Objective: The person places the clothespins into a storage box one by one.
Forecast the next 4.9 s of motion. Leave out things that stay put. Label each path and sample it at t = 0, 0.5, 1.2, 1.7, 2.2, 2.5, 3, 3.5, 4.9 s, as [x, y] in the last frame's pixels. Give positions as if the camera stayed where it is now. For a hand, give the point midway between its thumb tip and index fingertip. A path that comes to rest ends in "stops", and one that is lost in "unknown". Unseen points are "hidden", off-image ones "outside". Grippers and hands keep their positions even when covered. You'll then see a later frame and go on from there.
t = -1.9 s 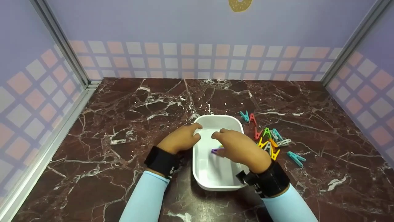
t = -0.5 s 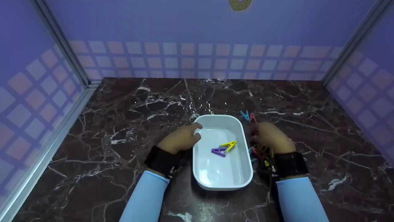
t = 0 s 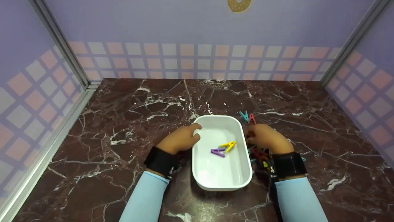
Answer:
red clothespin: hidden hidden hidden hidden [247, 129] [247, 129] [244, 126] [237, 126] [219, 142]
right hand: [244, 136] [247, 134] [240, 138] [239, 133] [244, 129] [245, 128] [239, 127] [232, 124] [215, 143]

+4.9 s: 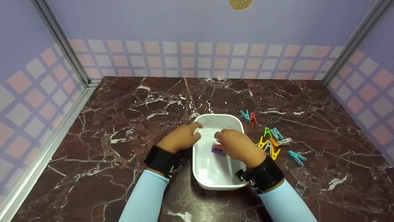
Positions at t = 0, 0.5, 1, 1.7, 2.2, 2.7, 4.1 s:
red clothespin: [219, 141] [219, 148] [223, 149] stops
teal clothespin: hidden hidden hidden [251, 148] [251, 148] [251, 148] [250, 139]
right hand: [216, 142] [216, 140] [220, 130] [248, 121] [249, 138] [250, 142] [244, 136]

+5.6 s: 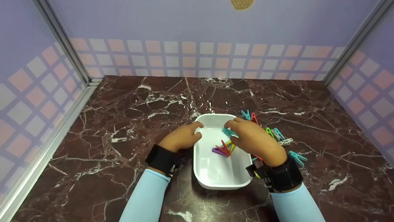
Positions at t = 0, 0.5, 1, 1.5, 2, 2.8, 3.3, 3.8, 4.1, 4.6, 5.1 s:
teal clothespin: [228, 133] [221, 138] [219, 145] [219, 146] [222, 167] stops
yellow clothespin: [265, 142] [265, 142] [265, 142] [265, 142] [265, 142] [265, 142] [265, 142] [265, 142] [262, 145] [254, 142] [252, 138]
right hand: [225, 131] [218, 137] [218, 143] [219, 146] [215, 141] [225, 130] [254, 125] [255, 130] [250, 131] [247, 131] [247, 132]

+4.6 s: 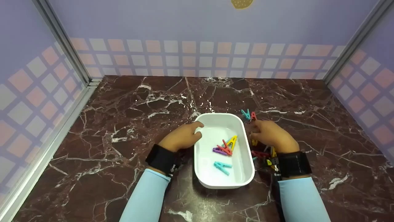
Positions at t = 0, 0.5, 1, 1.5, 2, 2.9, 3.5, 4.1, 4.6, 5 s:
yellow clothespin: [254, 142] [252, 138] [250, 134] [249, 133] [252, 129] [235, 131] [220, 148] [218, 156] [221, 157] [223, 156]
right hand: [247, 130] [247, 131] [243, 132] [244, 135] [249, 130] [230, 130] [219, 145] [216, 150] [217, 147] [229, 137]

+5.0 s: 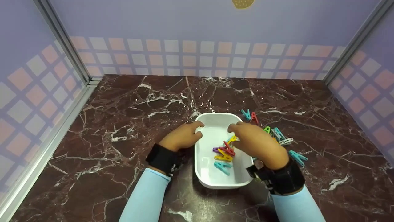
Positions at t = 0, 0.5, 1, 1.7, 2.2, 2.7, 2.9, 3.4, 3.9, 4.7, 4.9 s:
green clothespin: [267, 130] [267, 130] hidden hidden hidden [254, 136] [255, 139] [255, 134] [252, 130] [232, 135] [227, 137]
right hand: [229, 137] [251, 131] [254, 128] [248, 133] [253, 137] [251, 137] [253, 137] [251, 133] [250, 131] [229, 134] [224, 137]

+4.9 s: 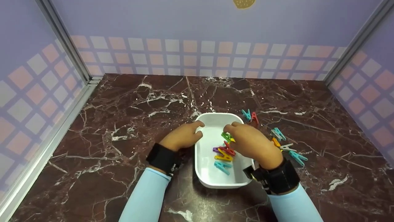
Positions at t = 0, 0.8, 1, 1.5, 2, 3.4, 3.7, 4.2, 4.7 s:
green clothespin: [227, 137] [218, 148] [217, 151] stops
right hand: [225, 137] [217, 147] [217, 147] [217, 147] [218, 141] [271, 127] [277, 130] [272, 133] [275, 134]

